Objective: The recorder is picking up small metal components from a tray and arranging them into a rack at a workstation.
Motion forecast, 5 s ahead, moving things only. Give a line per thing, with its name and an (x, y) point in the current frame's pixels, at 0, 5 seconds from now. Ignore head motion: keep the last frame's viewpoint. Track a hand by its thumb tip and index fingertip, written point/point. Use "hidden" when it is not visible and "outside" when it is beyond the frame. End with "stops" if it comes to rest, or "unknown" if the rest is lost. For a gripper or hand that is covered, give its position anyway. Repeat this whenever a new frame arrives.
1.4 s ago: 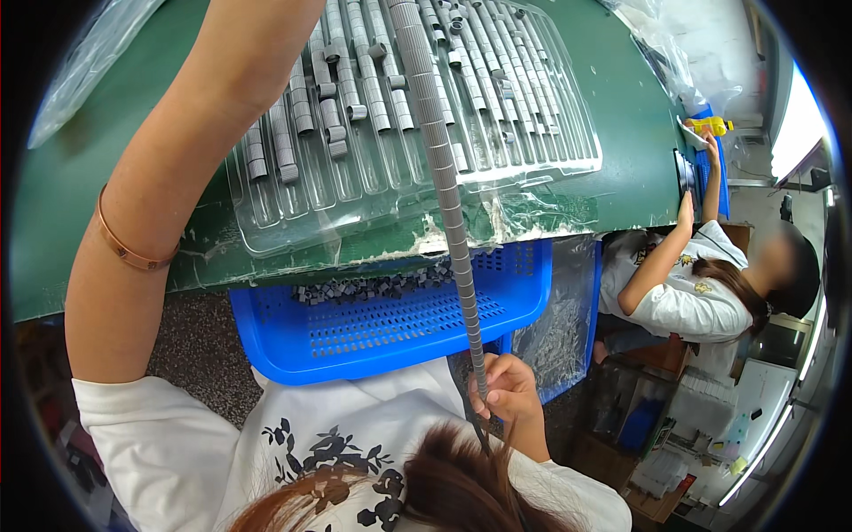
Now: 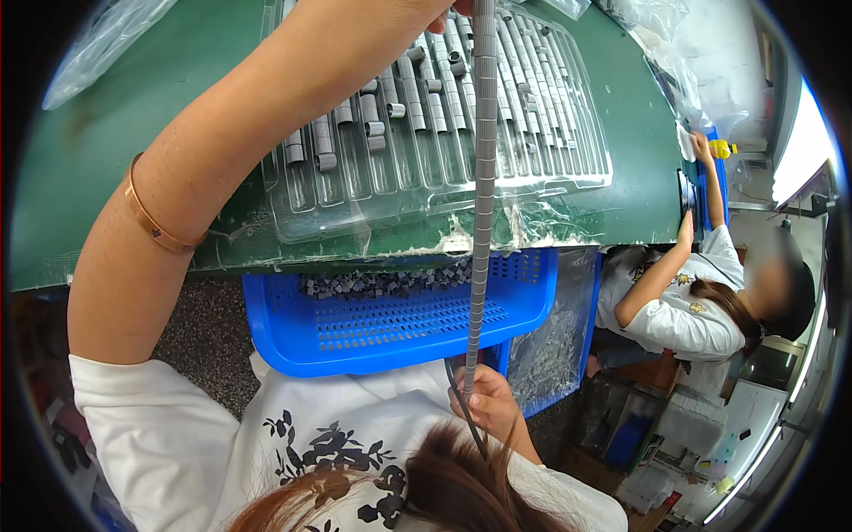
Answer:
long metal rod stacked with gray rings: (485, 199) (436, 183)

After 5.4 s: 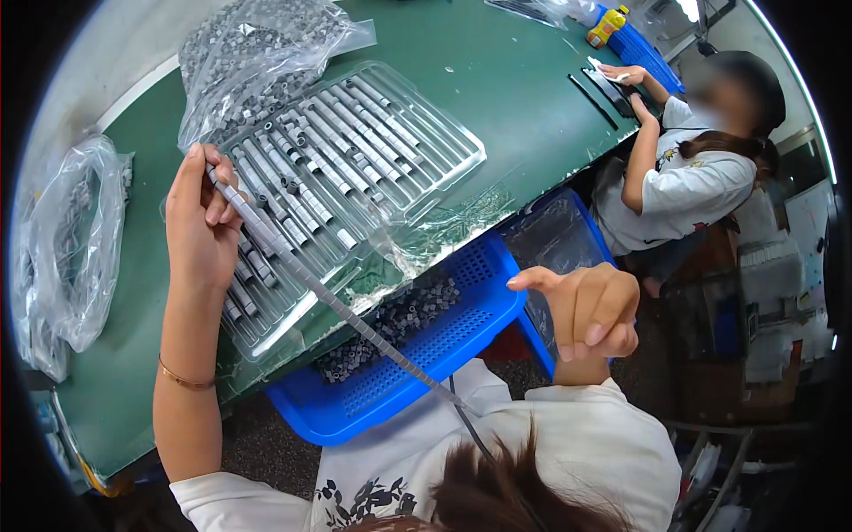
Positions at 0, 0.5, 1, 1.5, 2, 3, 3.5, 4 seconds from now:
right hand: (627, 343)/(597, 346) (564, 287)/(548, 303) (537, 280)/(524, 295) (530, 266)/(519, 278) (460, 294)/(464, 299) (432, 314)/(435, 313) (430, 323)/(431, 315) (441, 316)/(441, 303)

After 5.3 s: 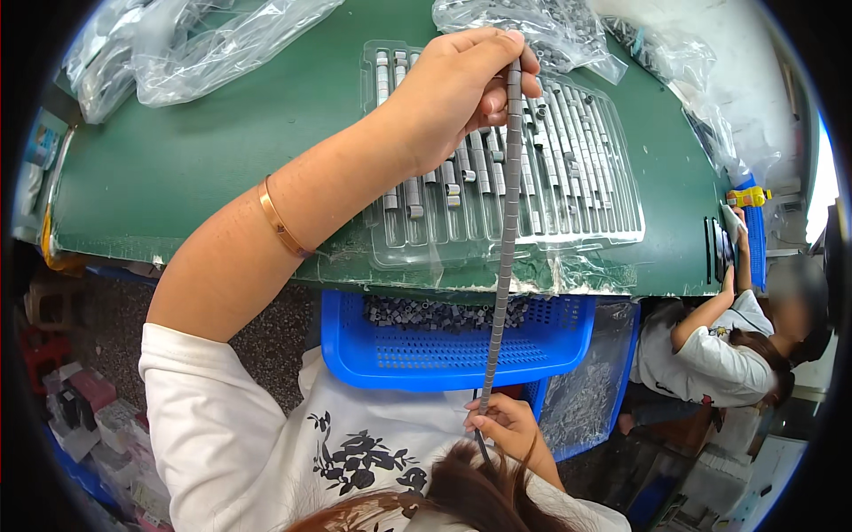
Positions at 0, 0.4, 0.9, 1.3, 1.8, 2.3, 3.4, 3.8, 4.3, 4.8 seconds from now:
long metal rod stacked with gray rings: (509, 239) (534, 214) (524, 175) (516, 144) (510, 145) (515, 143) (523, 189) (512, 171) (525, 192) (523, 184)
left hand: (518, 37)/(535, 65) (553, 53)/(564, 87) (487, 15)/(507, 38) (483, 8)/(504, 32) (471, 29)/(491, 44) (491, 56)/(496, 70) (518, 92)/(523, 95) (504, 83)/(509, 85) (281, 274)/(273, 256) (310, 209)/(289, 188)
right hand: (475, 419)/(469, 407) (488, 402)/(485, 392) (526, 359)/(519, 349) (498, 348)/(497, 340) (519, 341)/(516, 323) (517, 336)/(518, 315) (535, 319)/(527, 282) (527, 285)/(526, 251) (542, 307)/(543, 265) (549, 335)/(554, 295)

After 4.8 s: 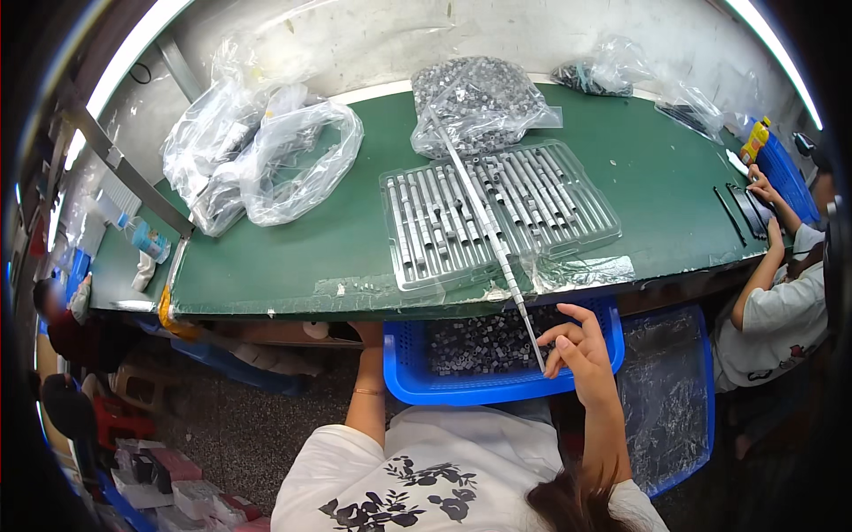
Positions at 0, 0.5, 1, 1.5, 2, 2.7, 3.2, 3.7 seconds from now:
left hand: (389, 309)/(370, 295) (395, 340)/(386, 305) (389, 348)/(390, 321) (369, 349)/(384, 320) (361, 349)/(379, 318) unknown

